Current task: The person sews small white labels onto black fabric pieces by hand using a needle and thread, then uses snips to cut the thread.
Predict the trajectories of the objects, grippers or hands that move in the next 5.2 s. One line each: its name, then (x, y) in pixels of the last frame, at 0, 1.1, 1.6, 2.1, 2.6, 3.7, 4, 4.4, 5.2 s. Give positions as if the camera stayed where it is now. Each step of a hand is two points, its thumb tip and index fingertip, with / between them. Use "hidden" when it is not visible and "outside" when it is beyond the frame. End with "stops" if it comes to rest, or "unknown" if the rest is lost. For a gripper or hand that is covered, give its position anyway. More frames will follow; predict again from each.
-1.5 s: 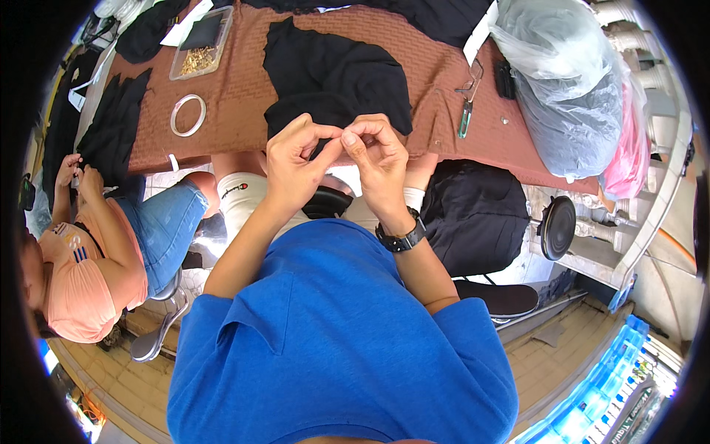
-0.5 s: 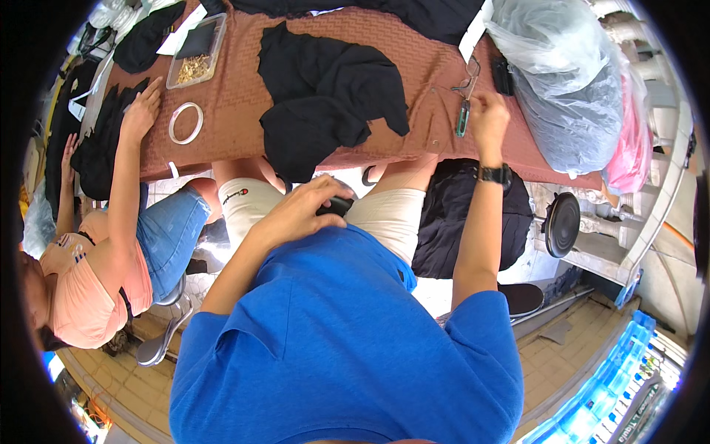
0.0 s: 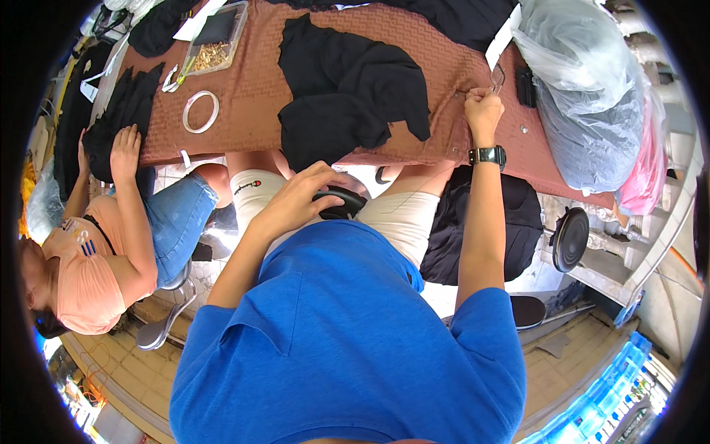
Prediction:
black fabric piece: (346, 89) (309, 81) (342, 70) (338, 40) (321, 10) outside (353, 49) (338, 86) (371, 58)
left hand: (343, 204)/(349, 183) (234, 49)/(273, 31) (260, 43)/(286, 40) (182, 9)/(202, 0) (126, 16)/outside (176, 1)/outside (217, 101)/(220, 87) (209, 143)/(212, 134) (110, 44)/(118, 29)
right hand: (473, 93)/(473, 91) (412, 71)/(400, 76) (465, 56)/(451, 49) (579, 31)/(565, 20) (630, 38)/(625, 22) outside (491, 70)/(497, 60) (468, 139)/(471, 131) (644, 115)/(654, 102)

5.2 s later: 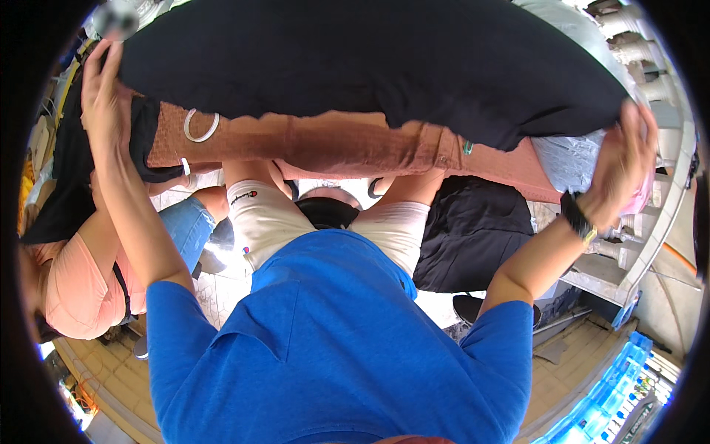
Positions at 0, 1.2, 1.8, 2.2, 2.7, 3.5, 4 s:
black fabric piece: (366, 61) (345, 103) stops
small white sticker: (401, 56) (401, 56) (405, 116) (405, 115) (406, 115) (421, 113) (439, 112)
left hand: (120, 43)/(128, 29) (230, 146)/(235, 126) (400, 128)/(402, 102) (400, 128)/(403, 102) (399, 130)/(400, 114) (397, 121)/(397, 108) (367, 105)/(365, 92)
right hand: (621, 107)/(630, 94) (457, 173)/(461, 168) (412, 111)/(412, 109) (410, 113)/(413, 109) (411, 115)/(409, 112) (427, 115)/(428, 110) (437, 113)/(439, 110)

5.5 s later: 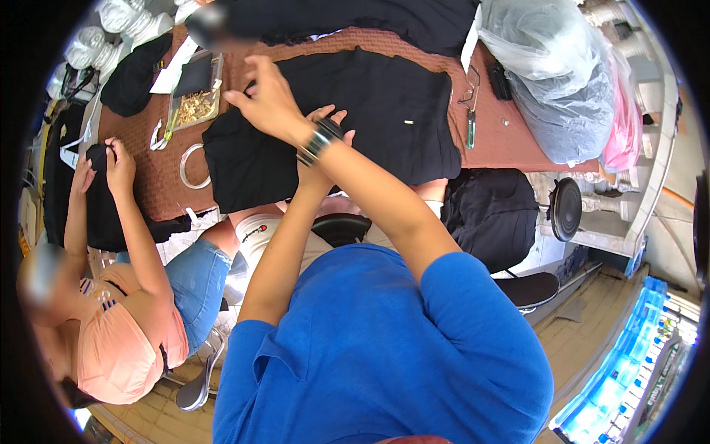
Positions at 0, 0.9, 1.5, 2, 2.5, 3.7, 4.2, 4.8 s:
black fabric piece: (344, 100) (322, 127) (274, 161) (384, 156) (365, 138) (408, 97) (376, 155) (507, 203)
left hand: (353, 132)/(344, 111) (339, 171)/(333, 154) (250, 179)/(255, 166) (201, 149)/(227, 127) (232, 135)/(236, 128) (153, 100)/(153, 83) (235, 218)/(243, 194) (137, 85)/(139, 43)
right hand: (229, 99)/(253, 61) (361, 199)/(359, 189) (425, 153)/(396, 69) (510, 44)/(478, 26) (501, 84)/(482, 79) (561, 124)/(555, 102) (483, 187)/(480, 176) (608, 182)/(612, 159)

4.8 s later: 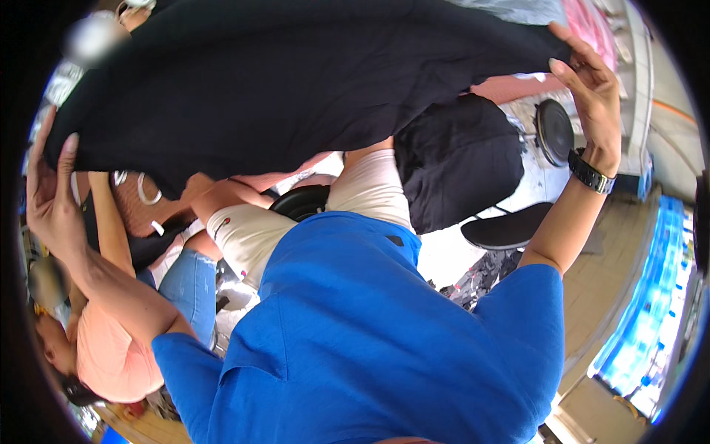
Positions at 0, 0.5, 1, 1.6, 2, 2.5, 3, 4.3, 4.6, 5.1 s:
black fabric piece: (300, 83) (501, 141) (515, 136) (477, 160) (463, 160) (464, 132) stops
black fabric piece: (180, 4) (180, 4) (180, 4) (180, 4) (180, 4) (180, 4) outside hidden (124, 66) (88, 118)
left hand: (66, 142)/(60, 117) (187, 53)/(197, 27) (378, 71)/(371, 64) (419, 223)/(424, 218) (421, 241)/(422, 235) (324, 150)/(323, 136) (234, 131)/(227, 128) (243, 72)/(241, 65) (250, 94)/(251, 84) (174, 117)/(200, 96)
right hand: (564, 60)/(560, 34) (629, 143)/(622, 126) (592, 112)/(591, 113) (545, 156)/(540, 153) (538, 171)/(541, 172) (497, 117)/(507, 110) (229, 31)/(224, 22) (179, 41)/(179, 34) (186, 199)/(175, 187) outside/(231, 14)

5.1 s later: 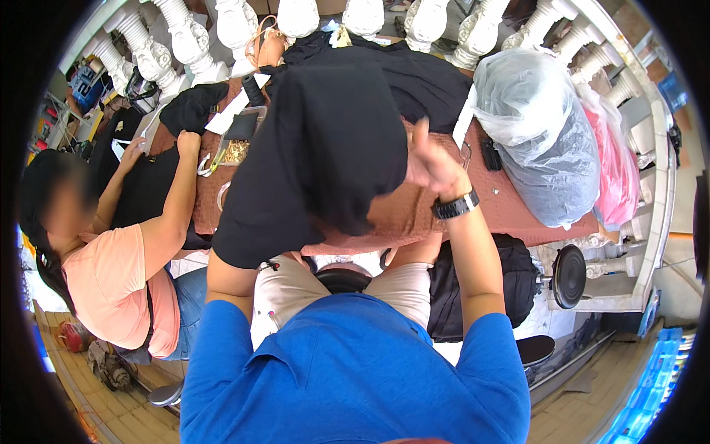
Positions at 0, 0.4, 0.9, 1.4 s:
black fabric piece: (322, 150) (362, 199) (373, 217) (364, 141)
left hand: (295, 165)/(319, 161) (249, 187)/(282, 182) (215, 240)/(251, 213) (253, 105)/(256, 88)
right hand: (418, 127)/(380, 120) (491, 127)/(470, 119) (476, 252)/(471, 191) (479, 110)/(464, 98)

